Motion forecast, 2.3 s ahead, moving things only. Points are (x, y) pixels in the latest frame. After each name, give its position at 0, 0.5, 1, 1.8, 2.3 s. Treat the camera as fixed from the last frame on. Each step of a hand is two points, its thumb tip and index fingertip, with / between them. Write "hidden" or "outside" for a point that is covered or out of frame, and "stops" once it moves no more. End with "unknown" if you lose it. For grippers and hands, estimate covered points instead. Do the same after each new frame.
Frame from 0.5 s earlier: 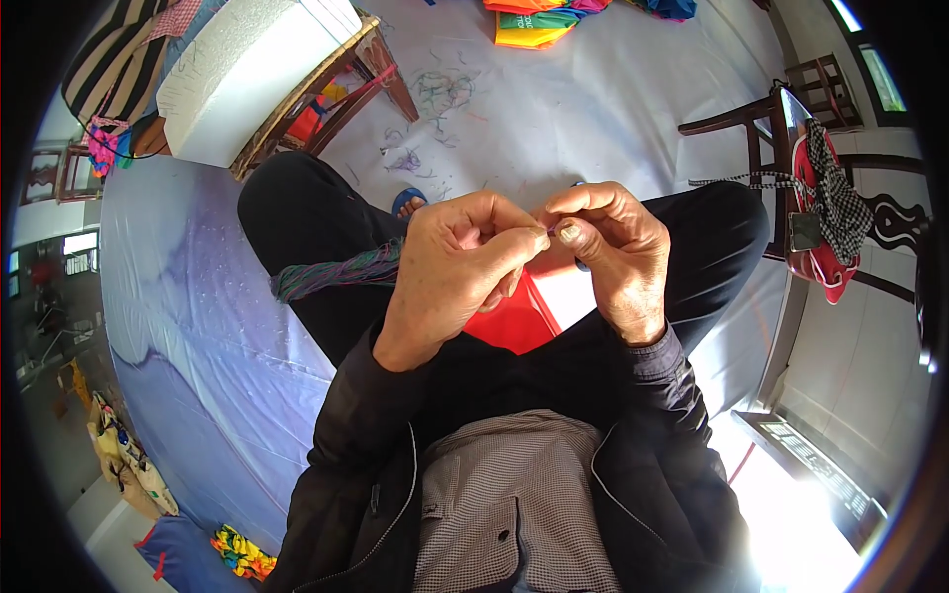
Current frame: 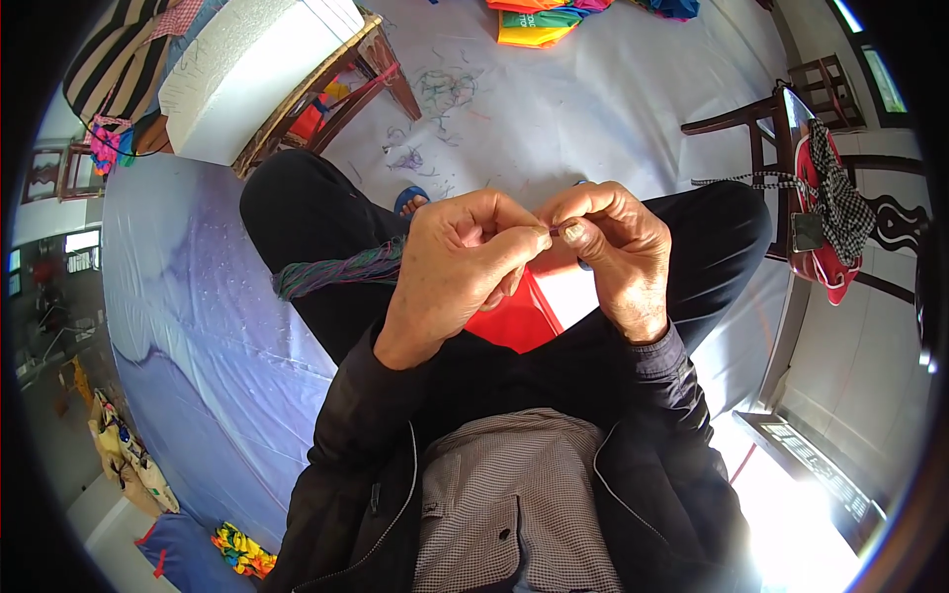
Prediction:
right hand: (563, 227)/(558, 211) (567, 221)/(557, 213) (581, 217)/(575, 202) (573, 231)/(564, 217) (571, 238)/(565, 225)

